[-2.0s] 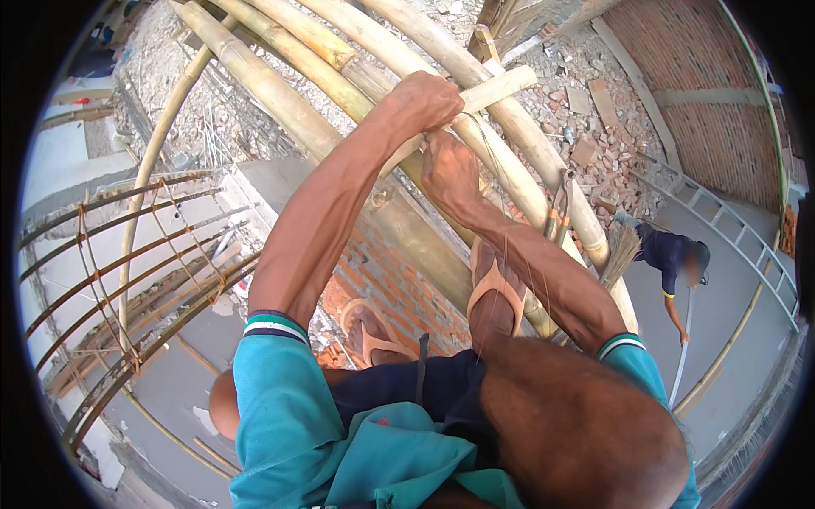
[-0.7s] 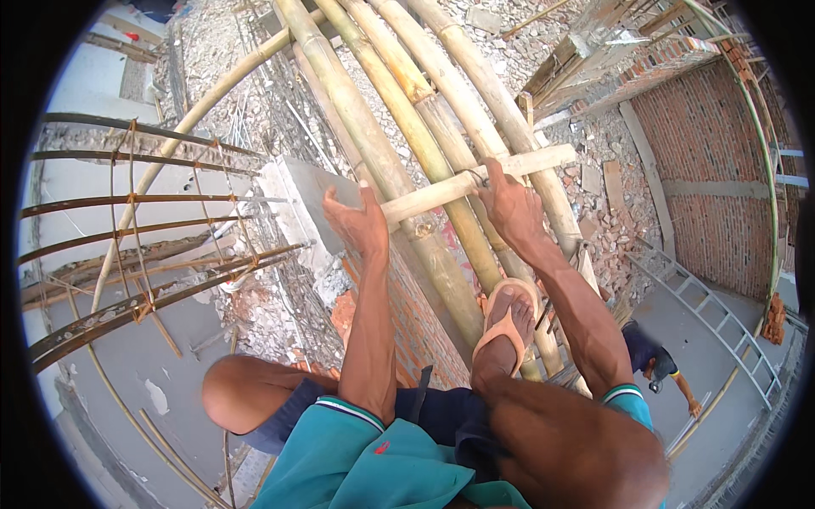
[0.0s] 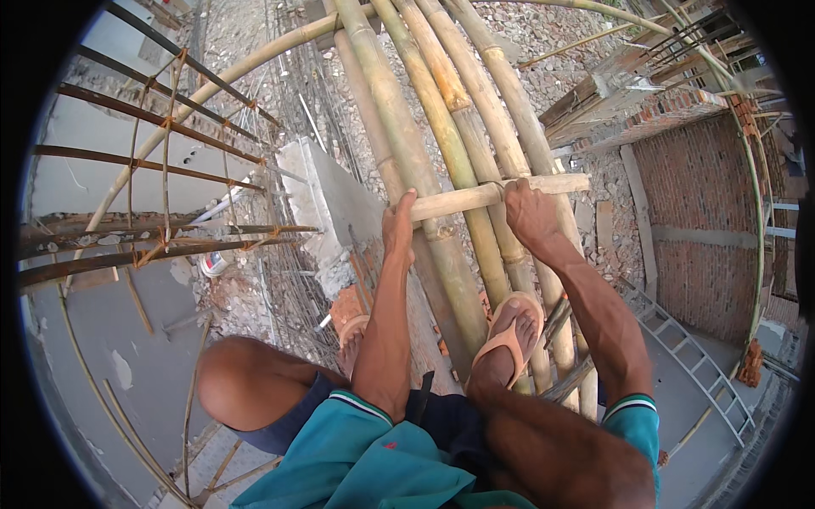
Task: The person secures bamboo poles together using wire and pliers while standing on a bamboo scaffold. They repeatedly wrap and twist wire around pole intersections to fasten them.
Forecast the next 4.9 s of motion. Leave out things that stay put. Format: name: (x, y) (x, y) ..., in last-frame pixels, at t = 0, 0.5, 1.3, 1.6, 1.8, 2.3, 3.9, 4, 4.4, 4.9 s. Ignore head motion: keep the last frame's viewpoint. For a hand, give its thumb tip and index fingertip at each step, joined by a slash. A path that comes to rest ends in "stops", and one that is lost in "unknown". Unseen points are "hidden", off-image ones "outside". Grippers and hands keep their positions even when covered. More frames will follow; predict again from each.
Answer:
pincers with orange-banded handles: (555, 318) (555, 318) (563, 326) (550, 255) (543, 221) (549, 206) (541, 228) (543, 230) (555, 212) (551, 226)
left hand: (412, 190)/(405, 202) (412, 191)/(419, 201) (403, 174)/(410, 195) (407, 177)/(409, 204) (405, 181)/(407, 205) (402, 185)/(404, 202) (531, 195)/(544, 215) (530, 190)/(545, 206) (531, 179)/(548, 192) (533, 190)/(541, 206)
right hand: (511, 196)/(516, 196) (560, 259)/(572, 247) (551, 349)/(557, 351) (565, 288)/(568, 255) (575, 257)/(567, 215) (583, 229)/(576, 188) (550, 272)/(560, 270) (549, 274)/(560, 271) (591, 236)/(589, 207) (562, 276)/(580, 230)

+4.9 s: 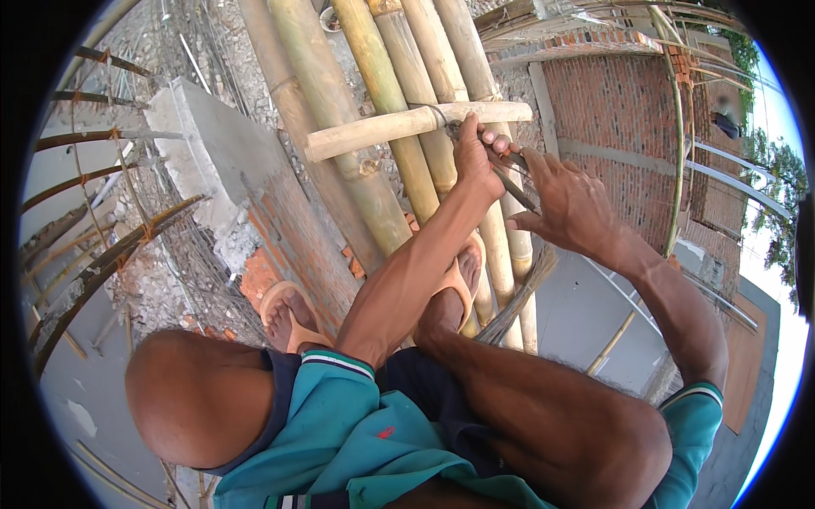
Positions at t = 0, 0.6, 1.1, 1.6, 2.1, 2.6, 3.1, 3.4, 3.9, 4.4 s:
pincers with orange-banded handles: (493, 153) (483, 168) (484, 165) (491, 174) (525, 168) (565, 198) (616, 177) (500, 140) (487, 141) (489, 152)
left hand: (468, 110)/(478, 129) (473, 126)/(488, 139) (462, 121)/(499, 139) (482, 149)/(489, 153) (484, 151)/(509, 162) (475, 140)/(496, 139) (468, 139)/(479, 132) (466, 138)/(481, 142) (467, 137)/(482, 148) (483, 119)/(494, 132)
right hand: (511, 211)/(531, 161) (507, 210)/(505, 227) (509, 196)/(499, 196) (513, 214)/(514, 203) (555, 200)/(549, 162) (612, 223)/(592, 201) (637, 218)/(632, 190) (538, 179)/(529, 162) (530, 173)/(528, 165) (520, 218)/(539, 156)

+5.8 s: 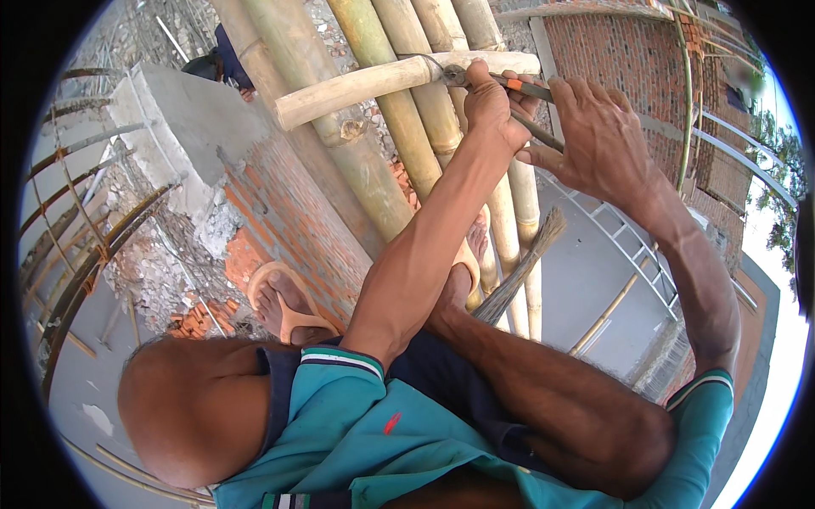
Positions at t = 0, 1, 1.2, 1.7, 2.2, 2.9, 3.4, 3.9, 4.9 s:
pincers with orange-banded handles: (504, 93) (499, 107) (501, 103) (501, 88) (506, 55) (509, 95) (502, 109) (513, 76) (503, 93)
left hand: (467, 60)/(500, 75) (464, 72)/(502, 87) (465, 75)/(504, 82) (473, 56)/(498, 74) (470, 29)/(503, 35) (495, 58)/(502, 71) (483, 59)/(495, 83) (473, 50)/(499, 63) (283, 91)/(290, 96)
right hand: (539, 129)/(554, 88) (520, 133)/(524, 147) (524, 114)/(526, 139) (560, 133)/(545, 77) (565, 45)/(526, 20) (538, 120)/(523, 92) (520, 175)/(536, 117) (559, 95)/(560, 81) (557, 114)/(552, 105)

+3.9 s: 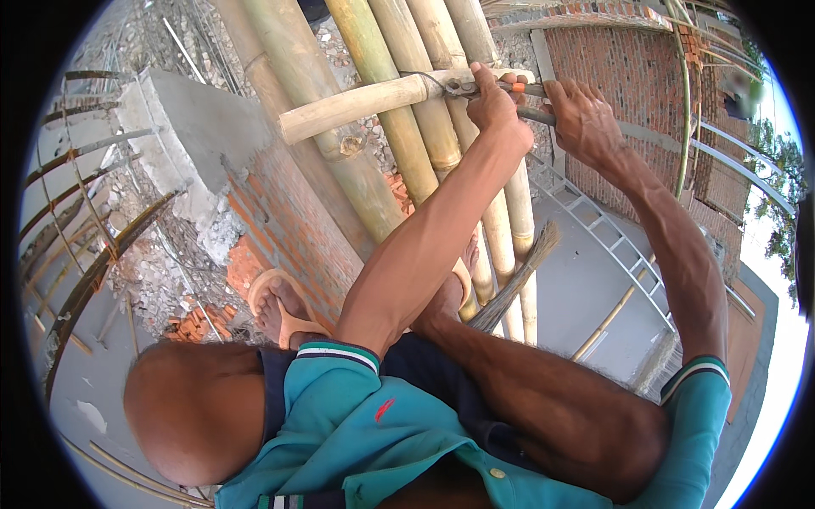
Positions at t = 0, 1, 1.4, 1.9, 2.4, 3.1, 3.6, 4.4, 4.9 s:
pincers with orange-banded handles: (509, 93) (499, 109) (495, 114) (496, 101) (490, 107) (492, 123) (493, 127) (497, 126) (494, 138)
left hand: (471, 67)/(496, 80) (287, 104)/(293, 109) (286, 68)/(293, 99) (298, 67)/(294, 114) (287, 62)/(283, 113) (459, 99)/(431, 109) (480, 90)/(495, 114) (482, 88)/(495, 105) (490, 104)/(495, 124)
right hand: (554, 112)/(554, 97) (552, 130)/(547, 121) (536, 121)/(540, 116) (530, 109)/(531, 103) (527, 122)/(530, 115) (518, 152)/(521, 171) (525, 173)/(538, 148) (538, 164)/(528, 139) (519, 177)/(514, 184)

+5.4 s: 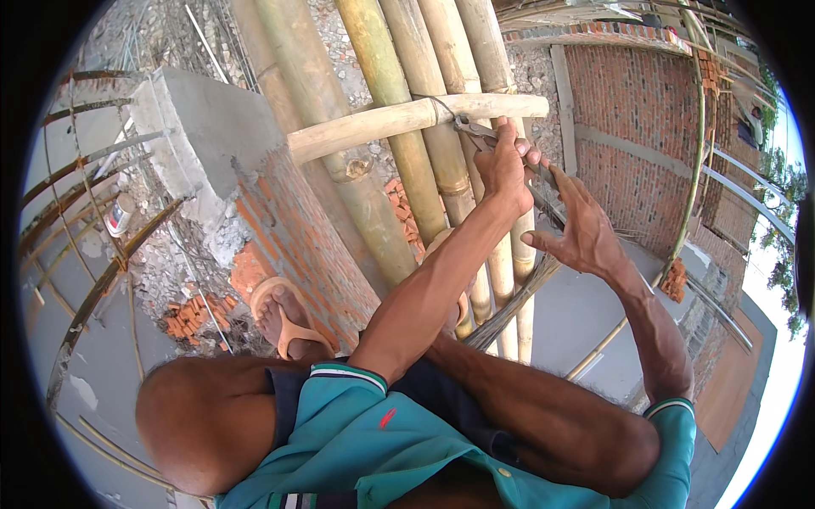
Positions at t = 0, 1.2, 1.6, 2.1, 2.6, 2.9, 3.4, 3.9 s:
pincers with orange-banded handles: (509, 155) (506, 164) (500, 164) (486, 170) (450, 117) (450, 121) (477, 187) (569, 163)
looped dark binding wire: (444, 108) (446, 108) (445, 107) (446, 109) (453, 110) (457, 111) (465, 112) (438, 104)
short thin wire offcut: hidden hidden hidden hidden (521, 252) (541, 126) (476, 127) hidden
left hand: (503, 116)/(515, 134) (493, 121)/(504, 145) (491, 126)/(500, 146) (451, 115)/(479, 132) (355, 83)/(419, 68) (417, 54)/(459, 71) (443, 114)/(495, 138) (476, 140)/(433, 112)
right hand: (536, 211)/(551, 174) (516, 212)/(527, 221) (513, 213)/(517, 214) (545, 235)/(524, 217) (542, 269)/(515, 291) (604, 212)/(575, 228) (511, 233)/(505, 233) (548, 192)/(537, 199)

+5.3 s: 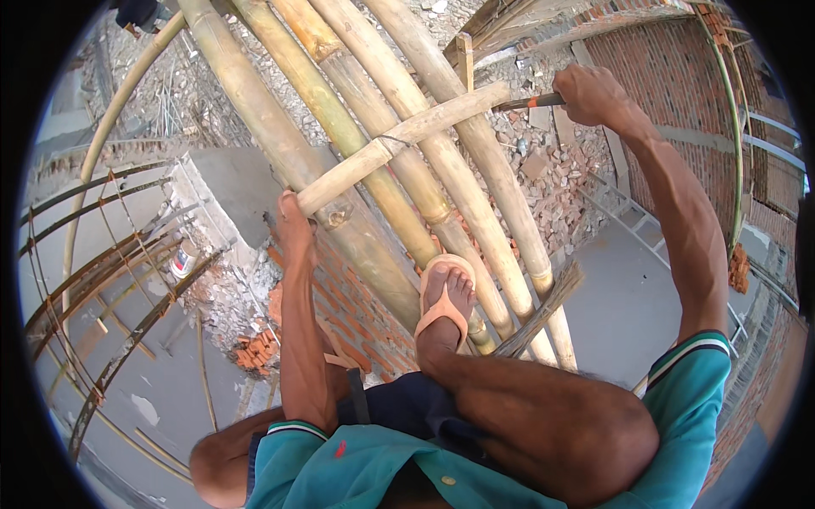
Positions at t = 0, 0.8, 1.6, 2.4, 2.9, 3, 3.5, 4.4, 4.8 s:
pincers with orange-banded handles: (525, 103) (498, 21) (510, 87) (502, 153) (506, 110) (507, 121) (511, 111) (502, 200) (487, 217)
left hand: (284, 191)/(303, 197) (288, 189)/(303, 195) (296, 189)/(303, 186) (292, 191)/(304, 190) (281, 187)/(301, 198) (280, 187)/(300, 198) (286, 190)/(305, 200) (279, 190)/(283, 197) (231, 198)/(237, 177)
right hand: (575, 112)/(569, 108) (556, 40)/(555, 42) (561, 74)/(544, 62) (563, 131)/(546, 133) (528, 101)/(528, 101) (524, 99)/(525, 100) (542, 87)/(542, 89) (496, 231)/(525, 211) (369, 288)/(364, 246)

